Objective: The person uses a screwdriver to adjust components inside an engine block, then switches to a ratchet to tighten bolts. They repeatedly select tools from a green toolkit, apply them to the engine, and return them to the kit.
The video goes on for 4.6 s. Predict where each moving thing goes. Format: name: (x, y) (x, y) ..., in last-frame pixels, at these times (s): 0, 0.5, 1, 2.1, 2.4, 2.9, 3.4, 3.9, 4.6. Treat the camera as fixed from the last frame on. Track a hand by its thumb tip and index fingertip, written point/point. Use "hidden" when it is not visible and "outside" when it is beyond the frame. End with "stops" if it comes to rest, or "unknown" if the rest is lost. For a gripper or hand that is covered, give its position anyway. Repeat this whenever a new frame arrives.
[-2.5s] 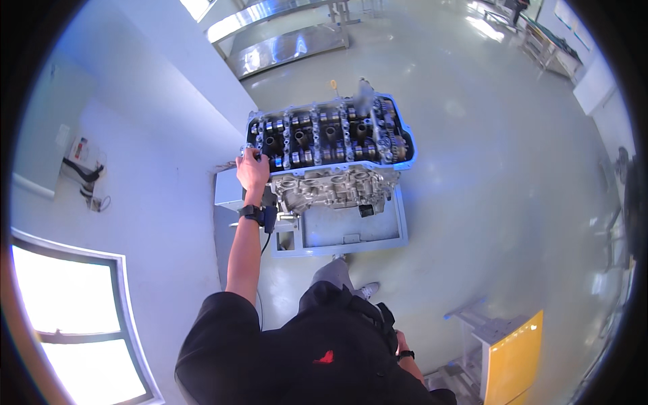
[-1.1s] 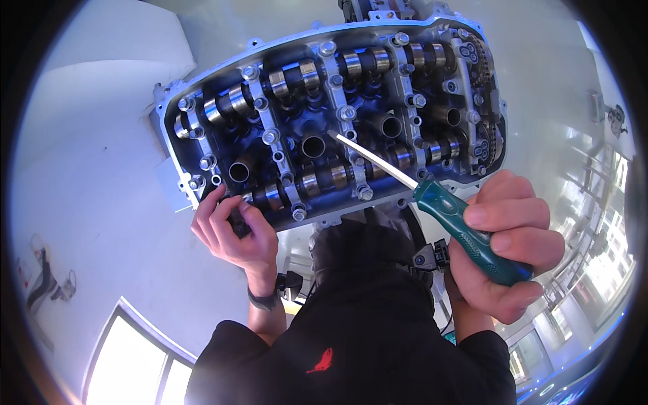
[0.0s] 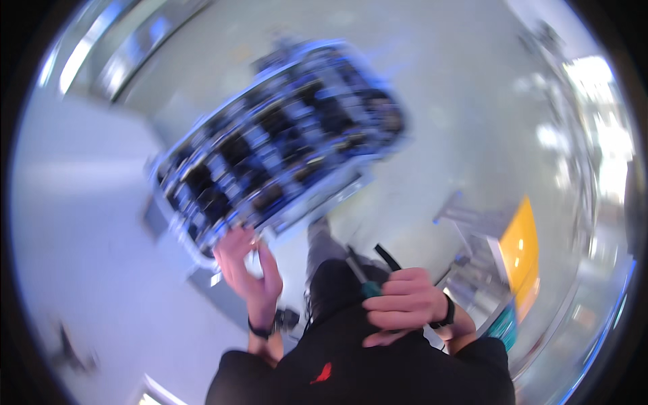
green-handled flat screwdriver: (368, 283) (481, 339) (489, 349) (497, 365) (504, 364) (517, 363) hidden hidden hidden
ratchet with long extension and socket: hidden hidden (496, 341) (496, 341) (496, 341) (524, 363) (533, 294) (477, 197) (285, 138)
left hand: (267, 247)/(260, 241) (492, 349)/(492, 341) (498, 353)/(499, 349) (496, 342)/(494, 338) (494, 338)/(491, 335) (478, 329)/(474, 327) (436, 322)/(432, 320) (386, 335)/(382, 333) (329, 325)/(327, 322)
right hand: (365, 339)/(381, 317) (504, 360)/(506, 355) (501, 361)/(500, 360) (501, 365)/(501, 366) (503, 359)/(503, 360) (526, 364)/(525, 364) (543, 314)/(539, 310) (506, 276)/(508, 265) (294, 214)/(271, 179)

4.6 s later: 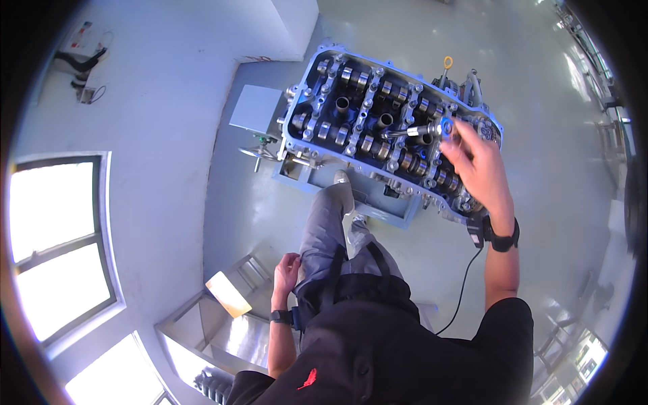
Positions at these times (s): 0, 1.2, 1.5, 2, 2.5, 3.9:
ratchet with long extension and socket: (435, 129) (392, 117) (397, 124) (402, 120) (392, 110) (446, 98)
left hand: (298, 259)/(297, 257) (289, 143)/(291, 143) (292, 153)/(293, 151) (357, 131)/(358, 101) (404, 97)/(399, 93) (343, 150)/(344, 135)
right hand: (443, 148)/(450, 124) (391, 65)/(402, 52) (420, 86)/(408, 63) (428, 103)/(428, 84) (417, 111)/(404, 70) (509, 87)/(503, 59)

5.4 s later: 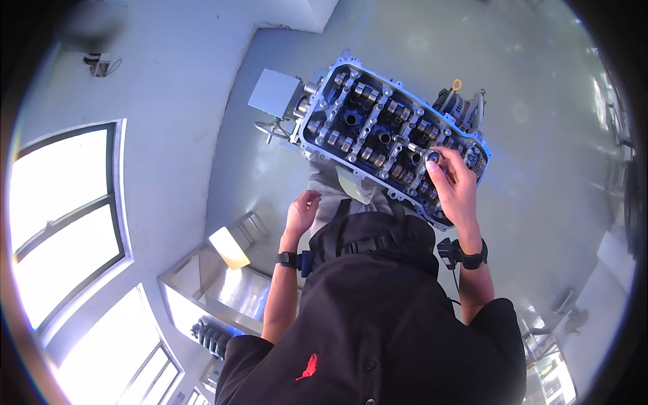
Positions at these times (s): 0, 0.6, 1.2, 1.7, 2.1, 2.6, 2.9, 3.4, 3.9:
ratchet with long extension and socket: (429, 156) (446, 186) (457, 188) (457, 204) (437, 207) (429, 216) (424, 220) (446, 222) (443, 317)
left hand: (318, 200)/(318, 195) (342, 139)/(328, 114) (332, 145)/(314, 123) (404, 205)/(412, 194) (396, 210)/(397, 200) (392, 220)/(391, 210) (387, 219)/(389, 209) (407, 226)/(404, 211) (434, 298)/(437, 293)
right hand: (430, 166)/(433, 153) (450, 199)/(453, 187) (478, 196)/(462, 188) (477, 208)/(461, 202) (438, 213)/(436, 209) (432, 220)/(429, 214) (424, 226)/(425, 219) (446, 225)/(450, 213) (446, 334)/(452, 326)

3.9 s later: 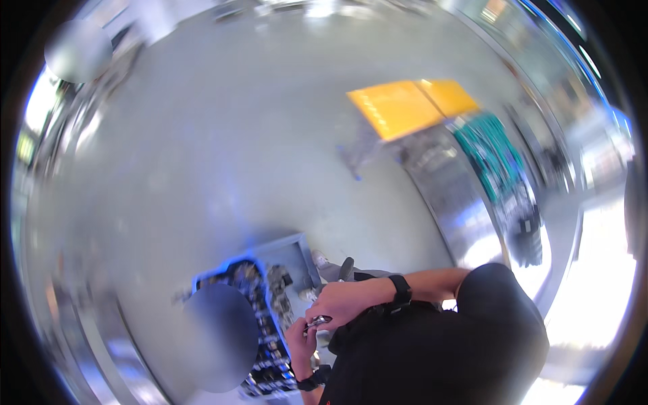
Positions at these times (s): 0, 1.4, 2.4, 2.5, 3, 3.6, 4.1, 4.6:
ratchet with long extension and socket: (318, 322) (539, 148) (525, 133) stops
small black-handled ratchet: hidden (485, 137) (485, 137) (485, 137) (486, 138) (486, 123) (484, 132) (484, 131)
left hand: (317, 324)/(312, 322) (508, 136)/(508, 136) (503, 135)/(504, 134) (503, 134)/(504, 134) (501, 131)/(502, 131) (503, 113)/(503, 113) (502, 119)/(501, 118) (502, 120)/(501, 119)
right hand: (322, 330)/(314, 323) (528, 170)/(528, 170) (512, 152)/(513, 149) (511, 152)/(512, 149) (510, 151)/(511, 149) (508, 139)/(508, 138) stops

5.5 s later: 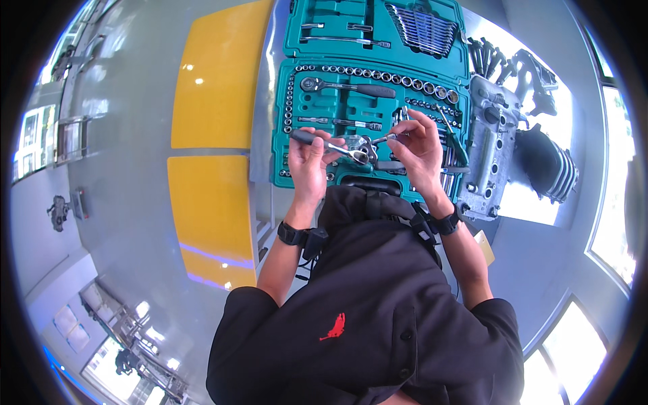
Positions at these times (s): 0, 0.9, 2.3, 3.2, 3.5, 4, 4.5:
ratchet with long extension and socket: (446, 170) (446, 170) (418, 145) (425, 152) (434, 167) (428, 174) (415, 183)
small black-handled ratchet: (328, 145) (356, 156) (345, 156) (344, 133) (350, 128) (357, 139) (383, 166)
short chrome extension bar: (383, 139) (391, 178) hidden hidden hidden hidden hidden
left hand: (320, 139)/(317, 130) (343, 133)/(352, 126) (359, 155)/(357, 154) (354, 134)/(351, 126) (360, 130)/(356, 123) (379, 144)/(377, 130) (385, 151)/(401, 160)
right hand: (392, 146)/(409, 112) (397, 166)/(389, 150) (414, 152)/(418, 149) (427, 160)/(431, 159) (434, 174)/(439, 170) (439, 184)/(435, 180) (414, 197)/(414, 184)

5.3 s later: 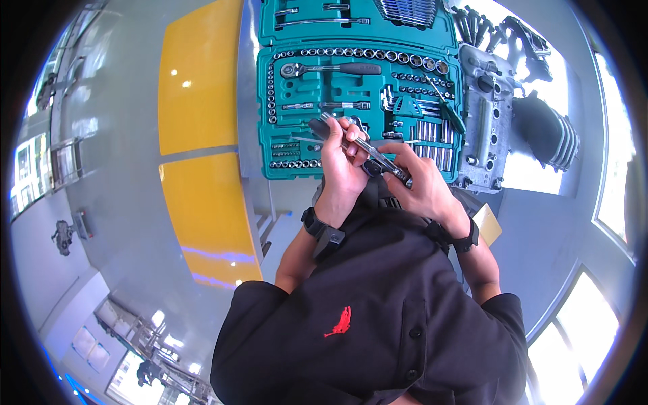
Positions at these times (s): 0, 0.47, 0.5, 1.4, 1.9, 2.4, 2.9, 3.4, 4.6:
ratchet with long extension and socket: (390, 166) (397, 162) (396, 163) (382, 183) (372, 187) (380, 176) (392, 194) (395, 210) (464, 211)
small black-handled ratchet: (344, 147) (351, 146) (351, 146) (344, 170) (338, 172) (339, 162) (349, 190) (346, 215) (408, 220)
left hand: (328, 119)/(346, 125) (336, 120)/(355, 126) (337, 121)/(357, 127) (347, 145)/(356, 155) (335, 148)/(343, 157) (349, 145)/(358, 150) (379, 195)/(379, 180) (375, 217)/(369, 199) (437, 224)/(437, 206)
right hand: (392, 181)/(387, 149) (400, 179)/(392, 146) (401, 179)/(393, 147) (389, 205)/(378, 173) (384, 206)/(369, 180) (388, 196)/(389, 179) (395, 208)/(407, 203) (399, 223)/(413, 218) (472, 218)/(476, 209)

